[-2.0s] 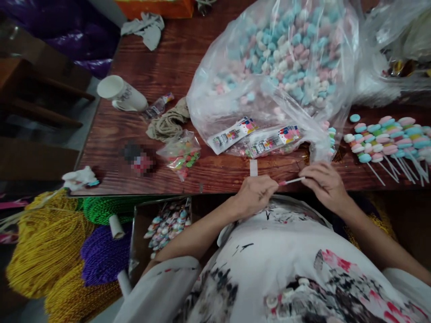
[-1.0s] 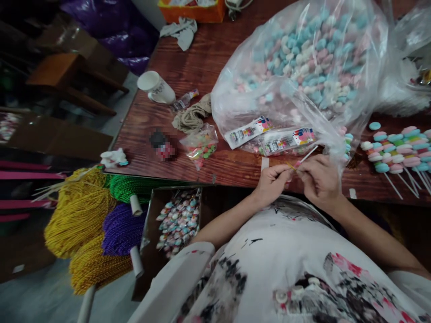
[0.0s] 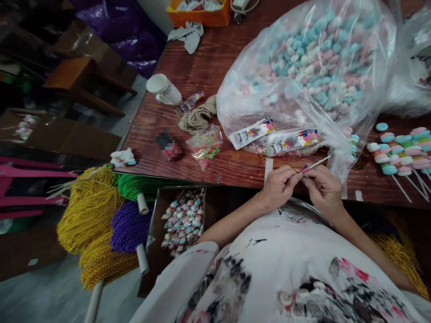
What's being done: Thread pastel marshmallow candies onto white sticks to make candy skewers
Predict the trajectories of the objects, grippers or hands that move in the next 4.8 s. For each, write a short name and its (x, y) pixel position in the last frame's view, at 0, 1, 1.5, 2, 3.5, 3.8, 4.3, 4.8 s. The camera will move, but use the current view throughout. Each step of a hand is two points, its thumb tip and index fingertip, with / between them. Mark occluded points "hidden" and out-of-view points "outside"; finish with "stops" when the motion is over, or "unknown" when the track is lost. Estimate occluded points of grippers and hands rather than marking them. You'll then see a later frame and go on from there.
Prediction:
wrapped marshmallow skewer with pink neck: (300, 173) (290, 216) (289, 196) (292, 146) (176, 229) hidden hidden hidden
gold twist tie: (302, 173) (308, 206) (300, 202) (302, 156) hidden hidden hidden hidden
left hand: (303, 176)/(302, 181) (310, 226)/(303, 224) (287, 197)/(288, 185) unknown
right hand: (305, 180)/(302, 179) (323, 228)/(308, 230) (302, 203)/(303, 207) (303, 158)/(305, 166) (271, 203)/(270, 207) (284, 202)/(278, 203) (406, 168)/(401, 165) (395, 181)/(393, 180)

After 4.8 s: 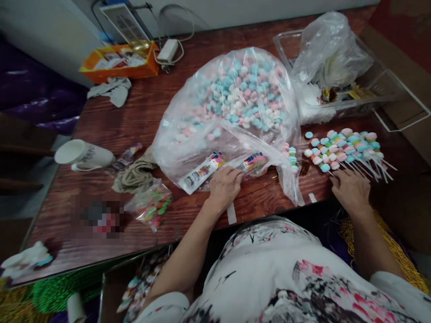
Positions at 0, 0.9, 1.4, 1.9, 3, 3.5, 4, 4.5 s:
marshmallow skewer with blue bottom candy: (321, 163) (273, 205) (267, 203) (279, 177) (266, 207) (263, 201) (255, 207) (254, 208)
clear printed candy wrapper: (245, 166) (249, 168) (246, 171) (243, 177) (252, 206) (245, 204) (241, 211) (242, 211)
left hand: (240, 175)/(241, 174) (237, 176)/(239, 178) (235, 179)/(235, 183) (236, 191)/(231, 195) (254, 209)/(256, 204) (248, 207)/(248, 200) (253, 209)/(255, 203) (249, 211)/(249, 205)
right hand: (335, 177)/(334, 176) (295, 200)/(294, 208) (286, 200)/(286, 206) (314, 183)/(310, 181) (294, 206)/(285, 208) (285, 201)/(282, 202) (270, 204)/(271, 205) (276, 201)/(276, 201)

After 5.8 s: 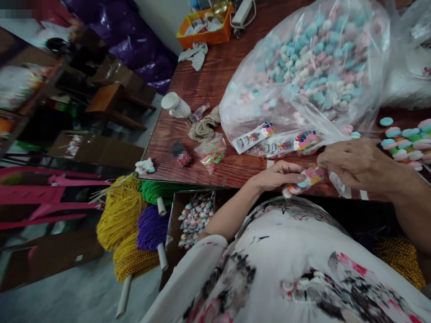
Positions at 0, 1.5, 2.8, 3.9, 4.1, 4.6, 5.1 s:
marshmallow skewer with blue bottom candy: (303, 181) (290, 192) (282, 182) (291, 187) (280, 182) (289, 183) (275, 184)
clear printed candy wrapper: (304, 180) (290, 192) (282, 182) (291, 187) (280, 182) (289, 183) (275, 185)
left hand: (305, 178)/(309, 182) (303, 198)/(294, 203) (291, 174)/(287, 179) (300, 186)/(300, 189) (291, 171)/(290, 175) (297, 175)/(298, 178) (283, 172)/(283, 176)
right hand: (333, 161)/(329, 170) (305, 186)/(304, 192) (320, 167)/(321, 170) (303, 180)/(305, 183) (310, 179)/(313, 182) (304, 177)/(302, 172) (333, 166)/(328, 164)

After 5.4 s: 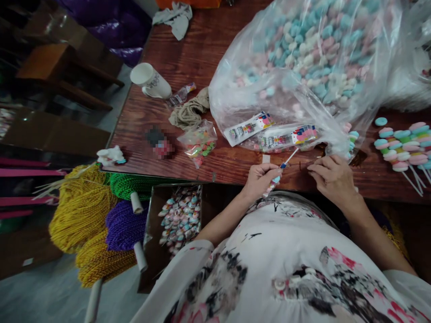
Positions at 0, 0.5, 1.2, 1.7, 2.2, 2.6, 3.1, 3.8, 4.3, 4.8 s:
marshmallow skewer with blue bottom candy: (274, 181) (276, 184) (281, 183) (282, 180) (284, 182) (283, 187) (283, 186) (275, 209) (271, 203) (303, 165)
clear printed candy wrapper: (273, 183) (275, 185) (280, 185) (282, 180) (284, 182) (282, 188) (283, 186) (271, 207) (269, 202) (303, 167)
gold twist tie: (301, 166) (302, 166) (289, 169) (290, 175) (291, 178) (291, 177) (289, 175) (300, 201) (302, 173) (304, 145)
left hand: (284, 170)/(281, 174) (287, 173)/(284, 179) (290, 172)/(290, 176) (289, 185)/(292, 180) (290, 184)/(293, 184) (290, 180)/(289, 183) (292, 179)/(288, 181) (297, 217)/(295, 210) (288, 227)/(299, 209) (304, 202)/(302, 208)
right hand: (313, 172)/(308, 170) (309, 172)/(306, 173) (299, 181)/(289, 173) (294, 179)/(286, 170) (295, 180)/(289, 173) (293, 182)/(288, 169) (292, 181)/(295, 181) (314, 220)/(298, 220) (299, 211)/(294, 213) (312, 151)/(306, 157)

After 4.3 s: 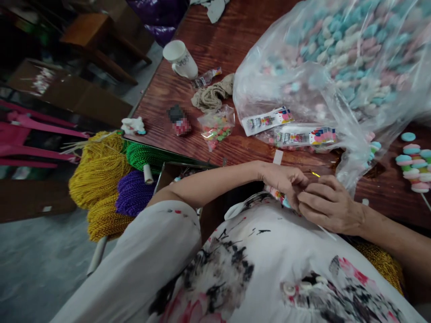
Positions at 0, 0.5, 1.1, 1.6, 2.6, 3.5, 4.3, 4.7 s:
marshmallow skewer with blue bottom candy: (279, 196) (319, 164) (304, 169) (278, 170) hidden hidden hidden hidden
marshmallow skewer with pink bottom candy: (374, 150) (374, 150) (374, 150) (374, 150) (374, 150) (374, 150) (375, 164) (325, 157)
clear printed candy wrapper: (277, 195) (319, 166) (306, 172) (277, 170) hidden hidden hidden hidden
gold twist tie: (316, 172) (324, 144) (300, 159) (286, 173) hidden hidden hidden hidden
left hand: (294, 221)/(307, 207) (314, 200)/(310, 206) (313, 172)/(319, 176) (280, 164)/(286, 158) (301, 143)/(300, 144) (298, 138)/(298, 141) (292, 139)/(289, 142) (293, 143)/(293, 143)
right hand: (306, 209)/(300, 211) (331, 152)/(323, 157) (314, 169)/(303, 165) (286, 176)/(290, 180) (371, 189)/(364, 184) (364, 181)/(354, 175) outside (336, 158)/(328, 157)

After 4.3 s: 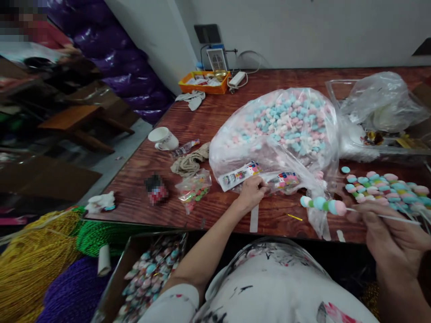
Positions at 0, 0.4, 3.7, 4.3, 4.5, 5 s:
marshmallow skewer with pink bottom candy: (323, 205) (292, 202) (300, 206) (293, 203) (295, 201) (285, 203)
clear printed candy wrapper: (281, 181) (284, 184) (286, 183) (285, 185) (277, 197) (272, 204)
left hand: (267, 187)/(265, 190) (268, 190)/(268, 191) (271, 194)/(273, 194) (270, 195)/(273, 196) (277, 209)/(280, 194) (289, 221)/(282, 210)
right hand: (363, 215)/(358, 209) (299, 202)/(293, 203) (319, 233)/(314, 231) (320, 215)/(316, 214) (326, 209)/(319, 209) (307, 198)/(304, 200)

